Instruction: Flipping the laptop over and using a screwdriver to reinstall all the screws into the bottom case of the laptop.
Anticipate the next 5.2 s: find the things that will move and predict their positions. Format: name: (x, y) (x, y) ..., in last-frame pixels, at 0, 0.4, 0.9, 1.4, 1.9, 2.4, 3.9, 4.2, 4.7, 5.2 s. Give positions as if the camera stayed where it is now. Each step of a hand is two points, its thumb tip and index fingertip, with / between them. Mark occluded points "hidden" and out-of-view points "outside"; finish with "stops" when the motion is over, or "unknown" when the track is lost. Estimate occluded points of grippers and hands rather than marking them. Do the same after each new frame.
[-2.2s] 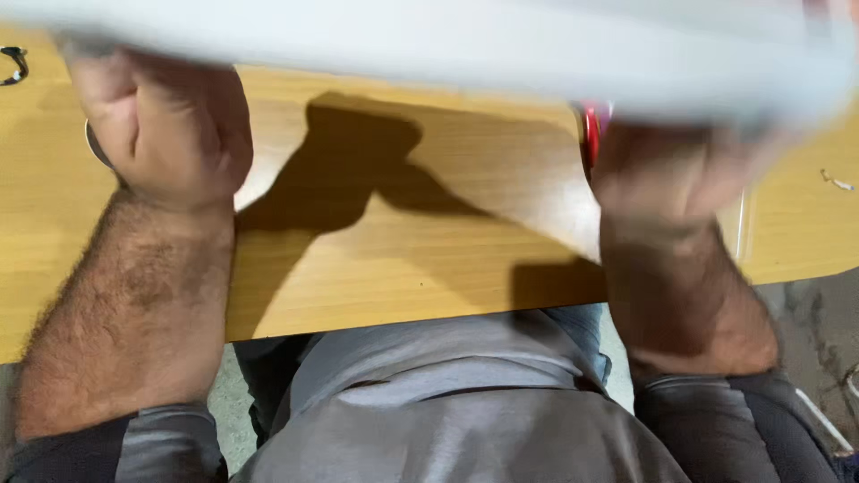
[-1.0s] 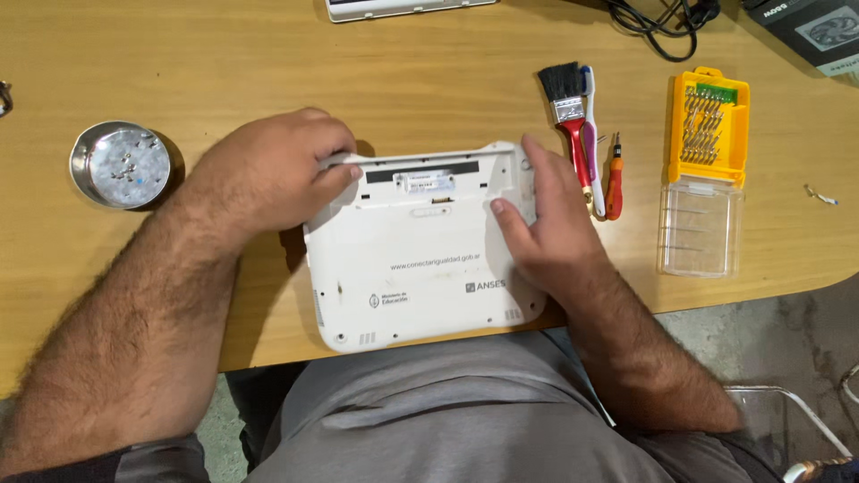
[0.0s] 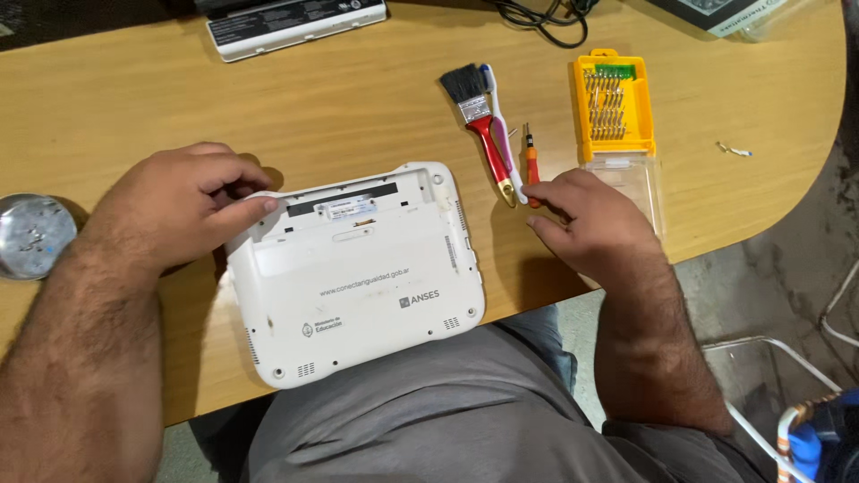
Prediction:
red and orange screwdriver: (532, 168) (546, 156) (497, 117) (433, 143) (404, 165) (413, 147) (397, 149) (392, 145) (397, 143) (331, 101)
round metal screw dish: (30, 236) (30, 236) (29, 238) (28, 239) (98, 203) (271, 115) (306, 140) (309, 146) (314, 149) (314, 152)
left hand: (271, 210)/(274, 194) (276, 215)/(277, 195) (188, 206)/(180, 163) (107, 294)/outside (148, 255)/(58, 153) (285, 175)/(263, 59) (301, 197)/(295, 103) (302, 203)/(301, 104) (304, 206)/(306, 107) (306, 199)/(307, 122)
right hand: (534, 225)/(527, 194) (540, 205)/(550, 171) (539, 114)/(546, 88) (451, 137)/(454, 126) (418, 166)/(423, 146) (429, 148)/(435, 128) (420, 161)/(429, 134) (416, 157)/(429, 133) (407, 158)/(427, 132) (335, 108)/(345, 84)

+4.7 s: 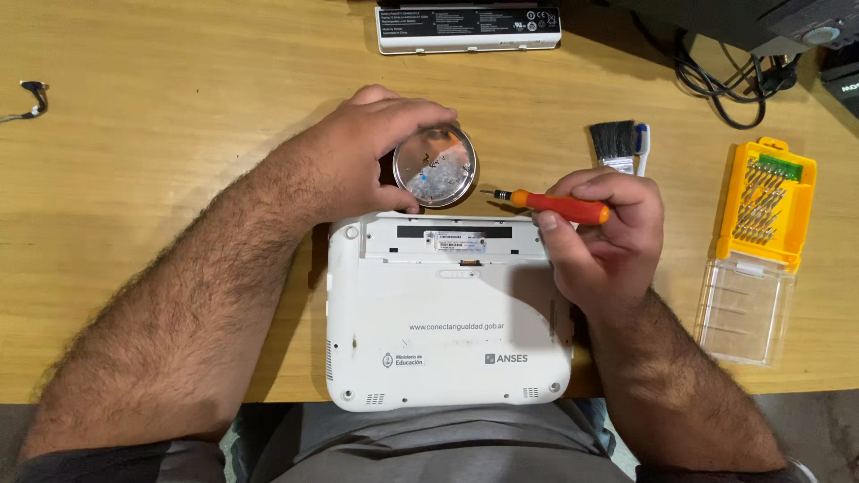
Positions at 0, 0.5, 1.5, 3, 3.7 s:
red and orange screwdriver: (550, 205) (501, 145) (482, 161) (498, 164) (500, 176)
left hand: (412, 224)/(448, 125) (416, 218)/(444, 141) (417, 215)/(445, 168) (454, 185)/(450, 181) (451, 197)/(446, 189)
right hand: (549, 219)/(588, 204) (499, 152)/(520, 130) (475, 169)/(480, 153) (496, 176)/(523, 149) (496, 192)/(521, 166)

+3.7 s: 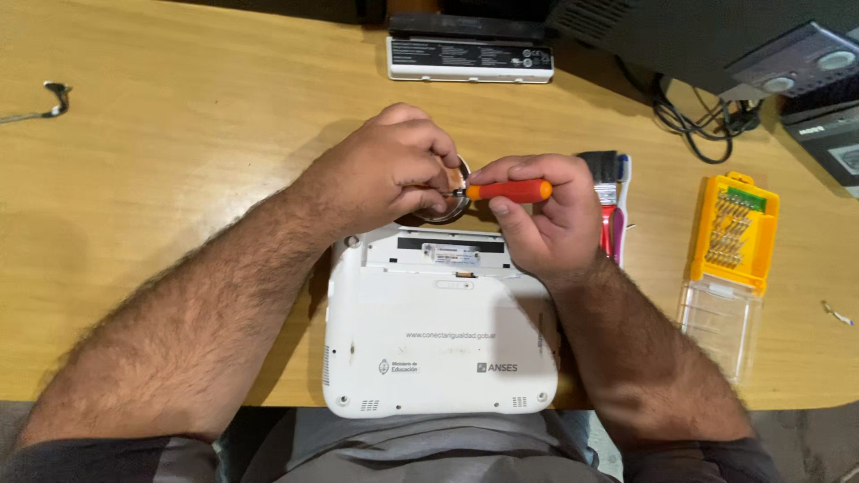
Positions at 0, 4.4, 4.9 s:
red and orange screwdriver: (499, 192) (594, 406) (598, 418)
right hand: (496, 206)/(519, 183) (588, 446)/(604, 432) (589, 441)/(621, 446)

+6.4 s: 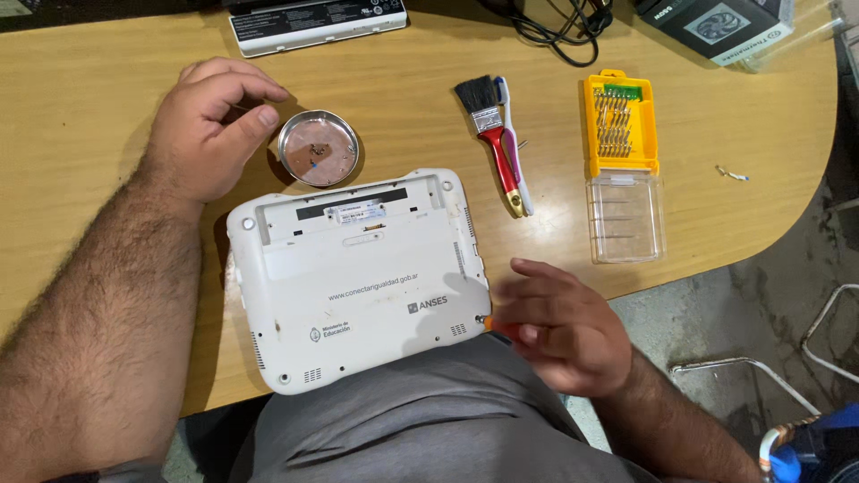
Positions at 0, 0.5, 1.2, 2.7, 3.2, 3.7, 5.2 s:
red and orange screwdriver: (510, 327) (509, 321) (508, 319) (505, 324) (506, 323) (504, 325) (355, 129)
left hand: (274, 117)/(282, 104) (263, 115)/(278, 99) (258, 110)/(238, 123) (313, 193)/(291, 117) (312, 196)/(306, 118) (317, 189)/(312, 133) (319, 210)/(322, 121)
right hand: (512, 346)/(528, 345) (511, 363)/(533, 337) (508, 350)/(537, 336) (510, 348)/(531, 339) (505, 346)/(528, 336) (505, 347)/(523, 339) (372, 141)/(380, 119)

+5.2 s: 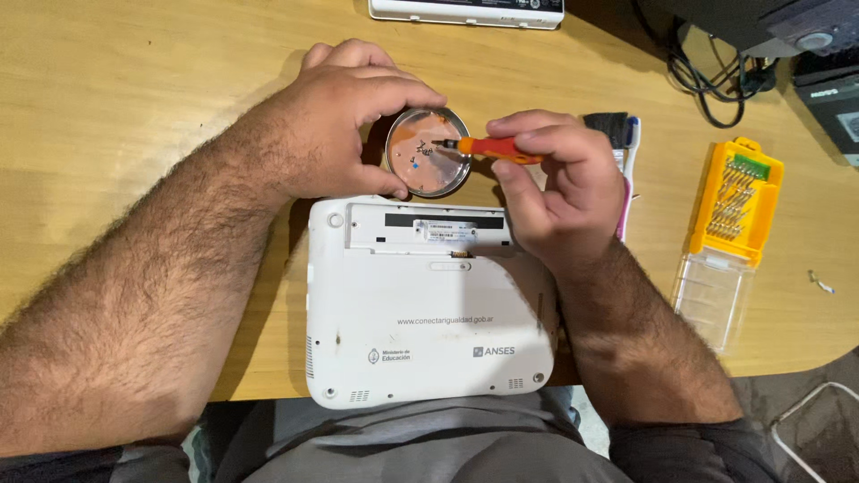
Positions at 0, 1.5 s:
left hand: (406, 213)/(442, 116) (422, 143)/(427, 144)

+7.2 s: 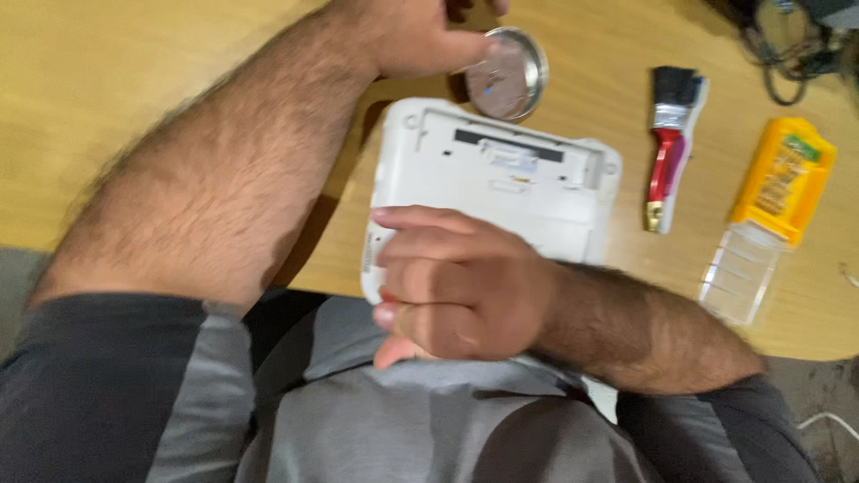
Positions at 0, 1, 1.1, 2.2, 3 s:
red and orange screwdriver: (389, 302) (388, 311) (379, 317) stops
right hand: (373, 362)/(388, 327) (367, 352)/(379, 329) (379, 361)/(364, 342) (363, 352)/(403, 336) (376, 355)/(385, 340)

